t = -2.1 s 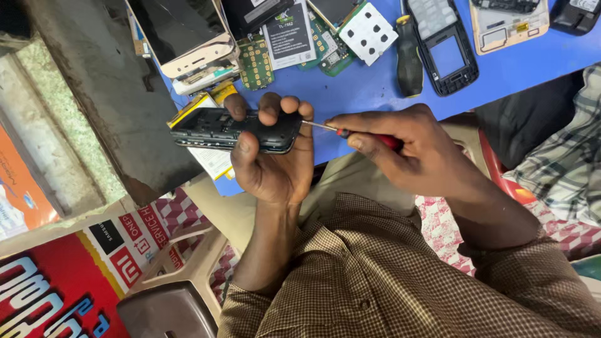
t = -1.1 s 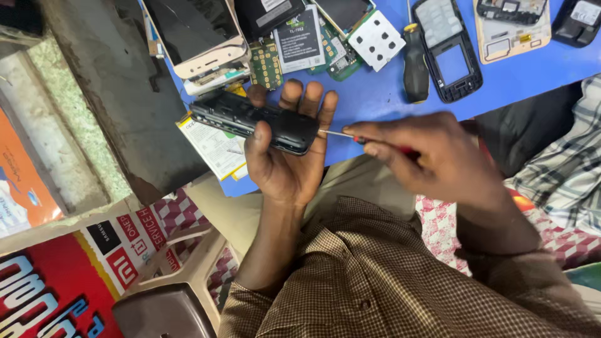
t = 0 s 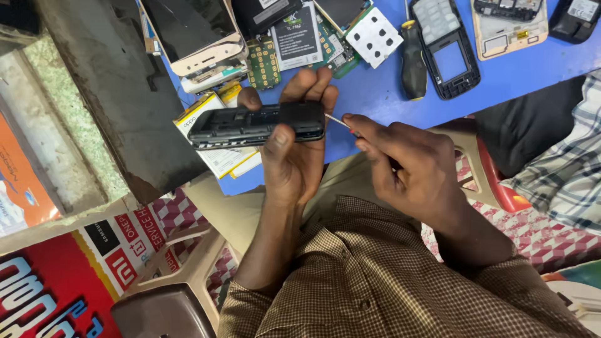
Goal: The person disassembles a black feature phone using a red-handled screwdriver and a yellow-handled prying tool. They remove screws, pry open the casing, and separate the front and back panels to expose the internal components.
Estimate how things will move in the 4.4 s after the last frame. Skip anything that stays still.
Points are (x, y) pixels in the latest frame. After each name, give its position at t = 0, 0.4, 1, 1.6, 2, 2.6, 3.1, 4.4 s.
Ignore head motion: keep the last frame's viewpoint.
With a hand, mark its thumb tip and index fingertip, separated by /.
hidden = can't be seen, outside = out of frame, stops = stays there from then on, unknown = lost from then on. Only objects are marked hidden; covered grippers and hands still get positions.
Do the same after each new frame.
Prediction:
black feature phone body: (257, 126) (267, 130) (282, 127) (279, 118) (282, 134) (359, 154) (355, 126) (329, 95)
red-handled screwdriver: (370, 142) (376, 138) (402, 127) (406, 122) (461, 121) (409, 168) (428, 130) (402, 135)
left hand: (285, 130)/(268, 107) (303, 131)/(275, 112) (321, 132)/(295, 102) (311, 121)/(297, 100) (337, 135)/(292, 112) (376, 129)/(360, 93) (326, 118)/(283, 70) (356, 135)/(321, 70)
right hand: (367, 139)/(352, 113) (372, 138)/(354, 114) (401, 141)/(384, 122) (405, 143)/(387, 116) (414, 148)/(425, 107) (385, 179)/(378, 148) (406, 166)/(402, 121) (382, 152)/(387, 110)

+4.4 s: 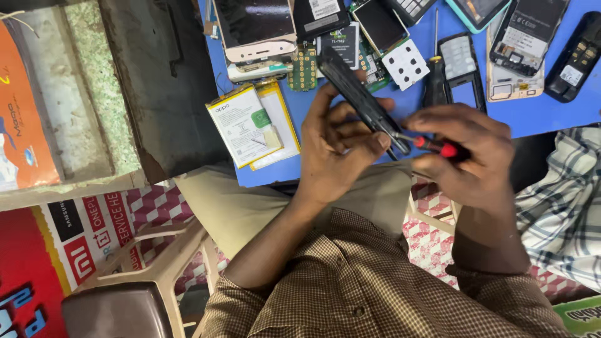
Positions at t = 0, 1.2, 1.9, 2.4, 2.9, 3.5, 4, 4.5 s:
red-handled screwdriver: (428, 144) (426, 140) (418, 151) (423, 143) (422, 143) (420, 141) (413, 140) (398, 153)
black phone front panel with keypad: hidden (355, 103) (368, 100) (368, 101) (365, 101) (362, 100) stops
left hand: (383, 140)/(358, 79) (351, 146)/(337, 77) (371, 127)/(354, 91) (368, 128)/(361, 94) (368, 132)/(357, 97) (366, 131)/(359, 97) (362, 128)/(356, 98) (362, 127)/(356, 100)
right hand: (407, 157)/(417, 120) (418, 138)/(418, 119) (409, 150)/(414, 133) (409, 142)/(411, 128) (418, 145)/(412, 129) (421, 145)/(406, 135) (419, 159)/(397, 134) (401, 180)/(390, 137)

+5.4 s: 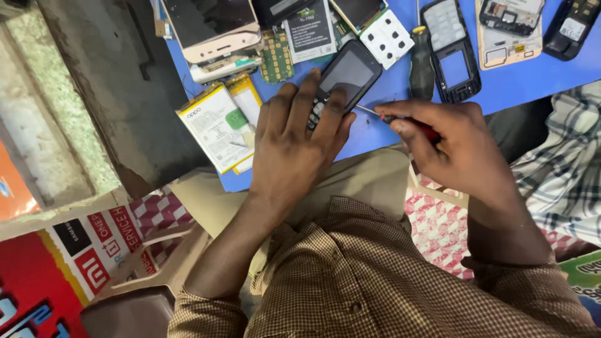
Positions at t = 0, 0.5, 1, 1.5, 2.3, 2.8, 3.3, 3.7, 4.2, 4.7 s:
red-handled screwdriver: (405, 123) (405, 114) (407, 120) (403, 122) (412, 114) (415, 111) (421, 117) (431, 112) (416, 107) (408, 105)
left hand: (348, 115)/(338, 87) (347, 114)/(335, 87) (348, 113)/(338, 89) (349, 114)/(339, 88) (344, 120)/(336, 93) (340, 125)/(339, 95) (361, 106)/(342, 66) (359, 104)/(344, 71) (354, 104)/(345, 81) (352, 101)/(346, 86)
right hand: (395, 120)/(380, 102) (409, 121)/(395, 97) (401, 115)/(393, 96) (404, 120)/(399, 103) (404, 116)/(387, 97) (414, 116)/(392, 98) (414, 124)/(396, 98) (422, 116)/(411, 90) (415, 116)/(400, 92) (406, 115)/(396, 98)

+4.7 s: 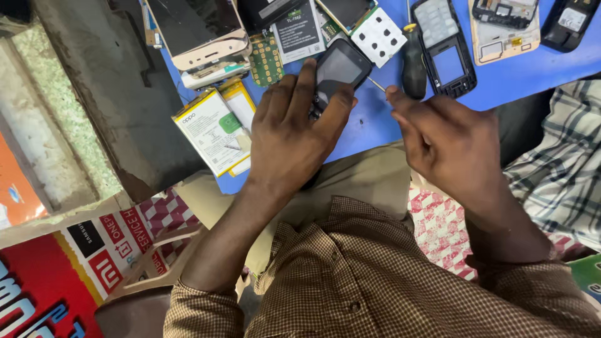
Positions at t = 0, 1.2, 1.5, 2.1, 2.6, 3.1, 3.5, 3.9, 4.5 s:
black feature phone body: (332, 81) (331, 82) (330, 84) (325, 85) (335, 98) (336, 96) stops
red-handled screwdriver: (404, 105) (410, 101) (408, 96) (415, 83) (417, 139) (403, 146) (396, 146) (401, 143) (422, 133)
black phone front panel with keypad: (332, 80) (331, 81) (330, 85) (324, 86) (338, 98) (340, 96) (342, 91) stops
black and yellow screwdriver: (412, 57) (431, 55) (430, 55) (436, 44) (432, 61) stops
left hand: (347, 101)/(340, 87) (338, 108)/(339, 94) (345, 108)/(334, 95) (344, 109)/(341, 78) (363, 120)/(344, 69) (366, 120)/(344, 71) (366, 112)/(344, 65) stops
right hand: (402, 115)/(391, 98) (411, 109)/(398, 95) (412, 100)/(400, 92) (412, 92)/(396, 79) (406, 139)/(398, 119) (395, 148)/(389, 124) (384, 139)/(384, 118) (396, 141)/(394, 120) (410, 131)/(407, 111)

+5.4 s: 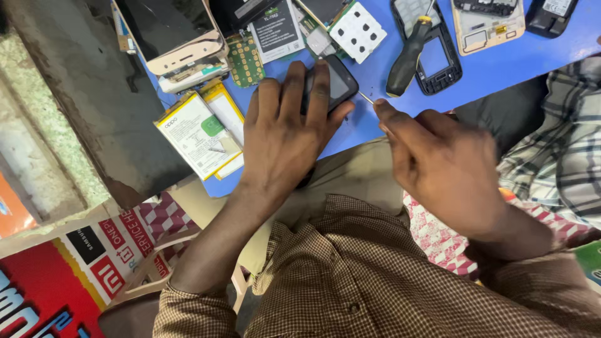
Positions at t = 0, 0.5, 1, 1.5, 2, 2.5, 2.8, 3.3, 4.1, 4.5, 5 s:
black feature phone body: (322, 88) (325, 89) (322, 92) (320, 101) (320, 101) (311, 107) (311, 104) (322, 105) (341, 92) (349, 71) (333, 64)
red-handled screwdriver: (393, 122) (393, 122) (416, 103) (415, 93) (422, 91) (346, 96) (338, 94) (347, 85) (361, 64) (367, 61) (375, 92)
black phone front panel with keypad: (322, 87) (324, 88) (321, 90) (302, 78) (234, 119) (219, 147) (211, 130) (230, 133) (227, 143) stops
left hand: (349, 102)/(318, 61) (350, 101)/(319, 65) (345, 107)/(318, 68) (320, 97)/(288, 56) (164, 125)/(220, 87) (201, 150)/(172, 117) (194, 130)/(167, 102) (199, 141)/(202, 118) (307, 201)/(298, 184) (299, 167)/(266, 118) (286, 104)/(285, 79)
right hand: (390, 131)/(379, 108) (385, 121)/(381, 101) (406, 102)/(400, 78) (394, 107)/(410, 88) (397, 102)/(416, 85) (332, 132)/(329, 77) (333, 136)/(316, 79) (347, 136)/(333, 77) (354, 129)/(343, 58) (383, 86)/(354, 68) (389, 53)/(330, 85)

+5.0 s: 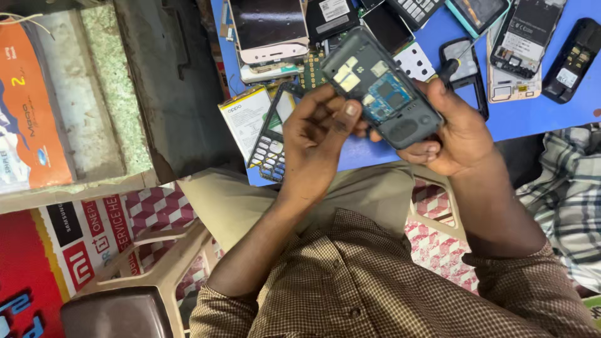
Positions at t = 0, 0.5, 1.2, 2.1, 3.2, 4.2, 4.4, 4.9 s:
black feature phone body: (381, 88) (374, 90) (362, 90) (357, 128) (365, 136) (357, 126) (353, 123) (340, 110)
red-handled screwdriver: (427, 113) (429, 137) (441, 99) (442, 104) (465, 94) (450, 91) (436, 94) (426, 117)
left hand: (350, 108)/(348, 89) (344, 106)/(345, 99) (345, 92)/(361, 62) (327, 103)/(381, 124) (338, 107)/(388, 127) (329, 96)/(387, 105) (321, 90)/(385, 99) (304, 90)/(359, 75)
right hand: (444, 84)/(383, 103) (458, 108)/(398, 117) (440, 127)/(442, 90) (436, 112)/(429, 92) (462, 111)/(440, 96) (451, 99)/(427, 86) (440, 100)/(422, 87) (424, 128)/(414, 104)

